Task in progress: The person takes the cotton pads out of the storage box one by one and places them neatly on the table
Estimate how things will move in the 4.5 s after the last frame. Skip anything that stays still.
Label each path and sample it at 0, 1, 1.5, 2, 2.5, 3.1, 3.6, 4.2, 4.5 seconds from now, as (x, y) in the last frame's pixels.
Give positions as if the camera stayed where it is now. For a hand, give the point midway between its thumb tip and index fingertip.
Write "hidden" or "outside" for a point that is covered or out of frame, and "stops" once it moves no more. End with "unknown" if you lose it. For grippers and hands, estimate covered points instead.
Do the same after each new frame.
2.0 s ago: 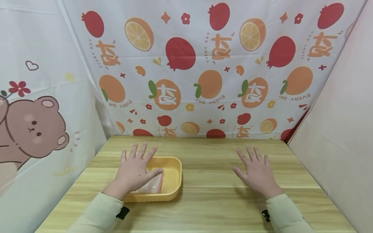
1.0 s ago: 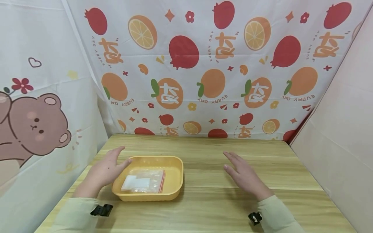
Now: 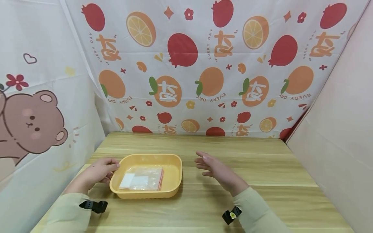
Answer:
clear zip bag with white cotton pad: (145, 179) (145, 179) (145, 179) (145, 179) (145, 179) (144, 179) (145, 179) (150, 174) (159, 166)
right hand: (189, 155) (153, 159) (150, 161) (146, 163) (146, 169) (145, 181) (143, 177) (148, 161) (153, 154)

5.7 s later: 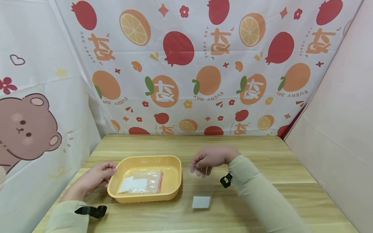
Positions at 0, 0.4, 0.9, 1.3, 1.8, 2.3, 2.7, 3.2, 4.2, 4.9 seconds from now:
clear zip bag with white cotton pad: (202, 188) (201, 189) (201, 183) (199, 181) (199, 180) (196, 174) stops
right hand: (185, 170) (186, 171) (182, 167) (180, 165) (180, 163) (179, 158) (178, 155) (174, 155) (151, 158) (146, 167)

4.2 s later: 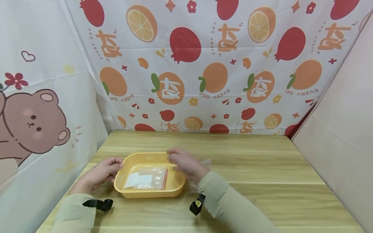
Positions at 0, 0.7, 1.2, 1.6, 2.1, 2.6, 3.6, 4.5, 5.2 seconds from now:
clear zip bag with white cotton pad: (149, 179) (149, 179) (149, 179) (149, 179) (149, 179) (148, 179) (150, 179) (178, 159) (213, 168)
right hand: (156, 155) (151, 164) (151, 162) (150, 165) (147, 176) (144, 178) (143, 167) (164, 147) (199, 154)

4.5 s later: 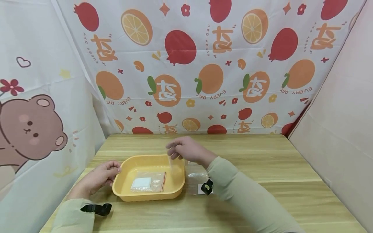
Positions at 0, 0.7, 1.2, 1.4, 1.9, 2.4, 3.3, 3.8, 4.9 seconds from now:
clear zip bag with white cotton pad: (176, 160) (210, 168) (231, 191) (231, 190) (231, 184) (227, 180) (224, 176) stops
right hand: (161, 148) (196, 154) (213, 180) (213, 178) (210, 167) (208, 163) (204, 159) (202, 158) (189, 153)

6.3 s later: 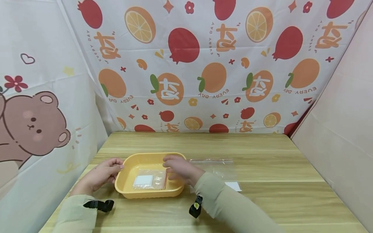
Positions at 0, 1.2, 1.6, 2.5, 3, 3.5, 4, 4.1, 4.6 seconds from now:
clear zip bag with white cotton pad: (150, 179) (150, 179) (150, 179) (143, 182) (139, 182) (138, 182) (139, 181) (139, 182) (144, 179)
right hand: (153, 163) (152, 165) (150, 165) (146, 166) (141, 169) (139, 181) (139, 182) (139, 182) (143, 174)

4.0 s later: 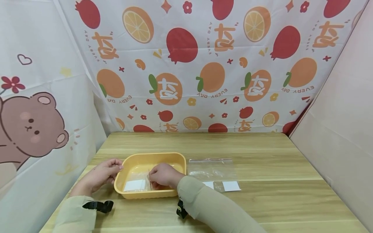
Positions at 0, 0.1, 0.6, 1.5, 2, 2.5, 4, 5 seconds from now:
clear zip bag with white cotton pad: (138, 182) (138, 182) (143, 180) (174, 160) (203, 157) (230, 168) (251, 180) (247, 172)
right hand: (138, 182) (138, 182) (142, 175) (166, 153) (191, 149) (215, 158) (234, 169) (230, 161)

